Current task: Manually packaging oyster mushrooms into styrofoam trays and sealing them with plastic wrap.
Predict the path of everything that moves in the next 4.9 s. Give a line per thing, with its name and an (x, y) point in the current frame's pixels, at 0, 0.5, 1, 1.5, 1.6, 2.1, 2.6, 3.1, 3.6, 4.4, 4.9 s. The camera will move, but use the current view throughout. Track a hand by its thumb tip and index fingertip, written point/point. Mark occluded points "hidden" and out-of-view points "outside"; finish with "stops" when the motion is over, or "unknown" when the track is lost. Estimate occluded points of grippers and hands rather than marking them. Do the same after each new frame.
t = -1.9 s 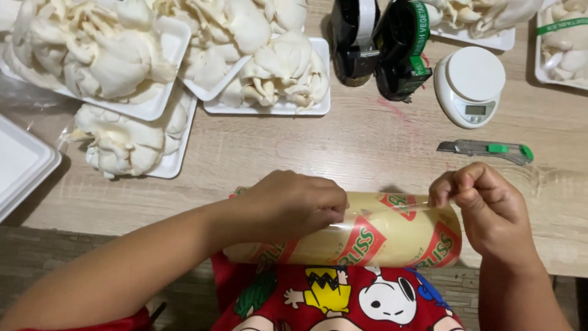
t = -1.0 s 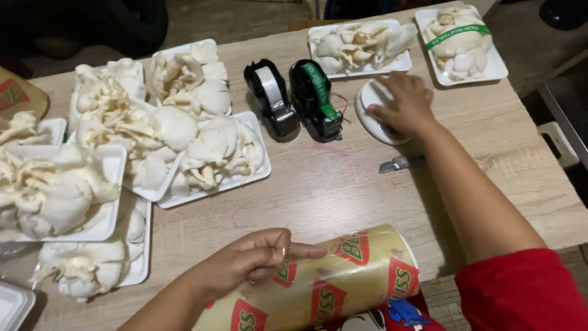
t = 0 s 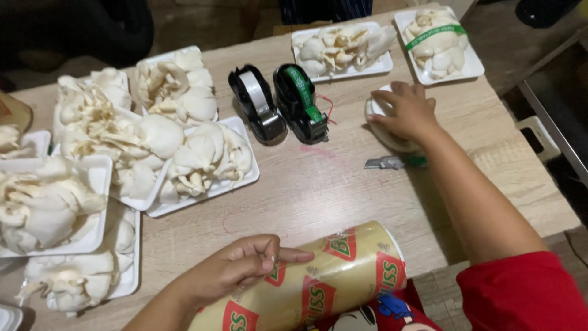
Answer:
Bliss plastic wrap roll: (299, 283) (310, 276) (310, 277) (313, 271) (312, 270) (314, 278) (316, 278) (313, 277) (314, 276) (312, 277) (316, 272)
white digital kitchen scale: (390, 118) (402, 132) stops
styrofoam tray of oyster mushrooms: (342, 51) (339, 55) (352, 47) (396, 78) (396, 88) (381, 106) (379, 104) (379, 104) (379, 104) (476, 162) (466, 160)
green and silver utility knife: (401, 163) (401, 163) (401, 163) (401, 163) (401, 163) (401, 163) (401, 163) (390, 170) (367, 197) stops
left hand: (275, 263)/(264, 268) (269, 281)/(256, 283) (275, 277)/(261, 282) (265, 283)/(250, 280) (264, 280)/(248, 278) (267, 286)/(252, 284) (268, 288)/(253, 288) (270, 287)/(255, 289) (275, 286)/(264, 291) (274, 279)/(262, 289) (272, 287)/(260, 290)
right hand: (370, 111)/(374, 93) (382, 74)/(386, 63) (402, 62)/(399, 52) (462, 84)/(456, 77) (462, 95)/(455, 91) (442, 109)/(433, 105) (456, 125)/(440, 123) (403, 172)/(403, 158) (447, 123)/(449, 113) (540, 168)/(531, 158) (543, 157)/(538, 153)

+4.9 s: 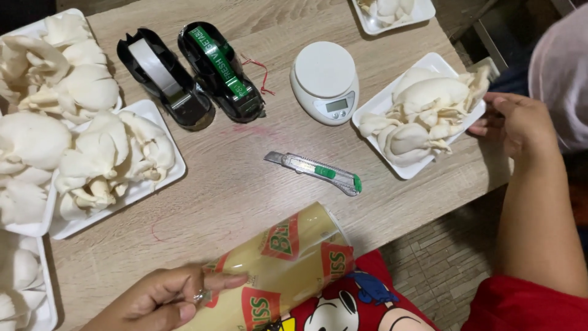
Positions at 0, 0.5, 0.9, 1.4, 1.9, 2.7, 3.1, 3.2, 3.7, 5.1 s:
styrofoam tray of oyster mushrooms: (420, 114) (425, 108) (425, 108) (425, 108) (425, 108) (421, 119) (434, 116) (443, 109) (359, 62) (331, 64)
left hand: (196, 309)/(185, 313) (196, 310)/(187, 312) (195, 308)/(185, 312) (196, 306)/(186, 314) (197, 300)/(185, 314) (216, 317)/(233, 290) (217, 317)/(194, 324) (218, 319)/(196, 324) (215, 314)/(185, 324) (217, 315)/(190, 327)
right hand: (495, 102)/(490, 98) (347, 141)/(350, 118) (348, 128)/(350, 120) (358, 138)/(349, 120) (356, 140)/(346, 119) (482, 115)/(474, 110) (495, 109)/(488, 105) (503, 106)/(492, 101) (427, 77)/(420, 65) (433, 92)/(441, 82)

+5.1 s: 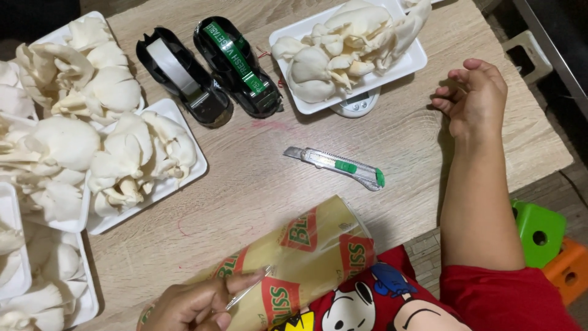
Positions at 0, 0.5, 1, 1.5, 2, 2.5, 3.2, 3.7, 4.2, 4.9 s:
Bliss plastic wrap roll: (265, 271) (267, 272) (272, 278) (265, 274) (250, 228) (226, 261) (149, 287) stops
styrofoam tray of oyster mushrooms: (347, 52) (347, 52) (347, 52) (362, 45) (432, 69) (319, 222) (296, 238) (276, 223) (252, 213) (244, 215)
left hand: (236, 310)/(211, 321) (237, 310)/(212, 320) (231, 320)/outside (174, 294)/(171, 302) (124, 242)/(123, 261) (76, 197)/(86, 214) (18, 163)/outside outside outside outside
right hand: (459, 78)/(469, 66) (392, 134)/(383, 114) (392, 99)/(411, 83) (411, 71)/(407, 67) (504, 84)/(490, 77) (389, 222)/(379, 215) (366, 243)/(351, 235) (346, 230)/(332, 223) (316, 224)/(296, 219) (303, 222)/(286, 218)

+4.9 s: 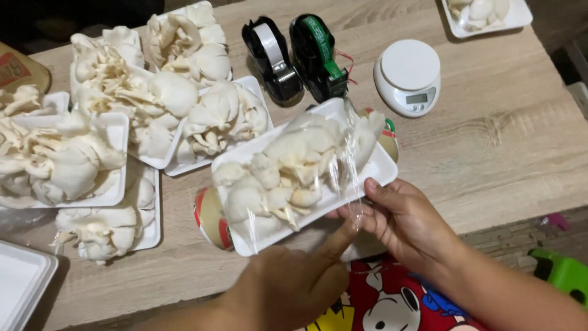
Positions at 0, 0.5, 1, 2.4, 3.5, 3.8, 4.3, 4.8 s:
styrofoam tray of oyster mushrooms: (305, 175) (297, 171) (296, 173) (294, 166) (292, 164) (298, 162) (297, 160) (295, 158)
left hand: (339, 269)/(327, 277) (316, 223)/(311, 248) (307, 225)/(308, 252) (294, 222)/(308, 236) (300, 206)/(305, 234) (312, 235)/(312, 220) (253, 225)/(252, 244) (240, 231)/(244, 236)
right hand: (364, 181)/(344, 182) (471, 118)/(475, 94) (353, 96)/(337, 100) (408, 153)/(396, 138) (374, 200)/(373, 191) (367, 171)/(368, 171) (364, 166)/(368, 163) (376, 166)/(386, 161)

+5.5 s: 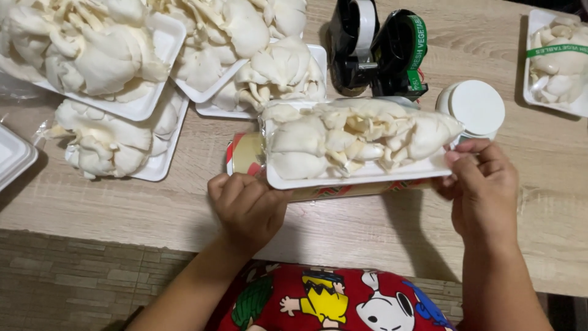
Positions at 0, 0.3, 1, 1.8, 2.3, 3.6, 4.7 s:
styrofoam tray of oyster mushrooms: (356, 142) (358, 142) (354, 146) (358, 157) (357, 162) (356, 179) (393, 146)
left hand: (289, 189)/(274, 205) (287, 210)/(278, 206) (282, 181)/(265, 172) (288, 202)/(268, 180) (284, 215)/(272, 168) (274, 231)/(262, 175) (276, 207)/(257, 192)
right hand: (449, 155)/(461, 150) (446, 165)/(450, 160) (442, 174)/(456, 167) (440, 185)/(461, 183) (441, 189)/(459, 184) (431, 219)/(428, 198) (465, 194)/(488, 178)

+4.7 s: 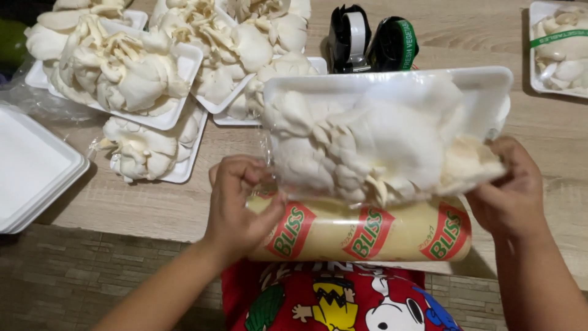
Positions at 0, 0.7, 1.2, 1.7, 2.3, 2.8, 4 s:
styrofoam tray of oyster mushrooms: (384, 136) (360, 116) (369, 115) (370, 116) (358, 119) (355, 116) (353, 110)
left hand: (278, 196)/(259, 181) (275, 159)/(258, 133) (286, 157)/(275, 127) (291, 156)/(288, 104) (290, 184)/(322, 142) (286, 183)/(317, 132) (295, 174)/(323, 140)
right hand: (465, 181)/(487, 162) (433, 145)/(445, 128) (427, 152)/(440, 114) (432, 159)/(439, 115) (429, 161)/(429, 120) (424, 147)/(426, 132) (450, 204)/(442, 192)

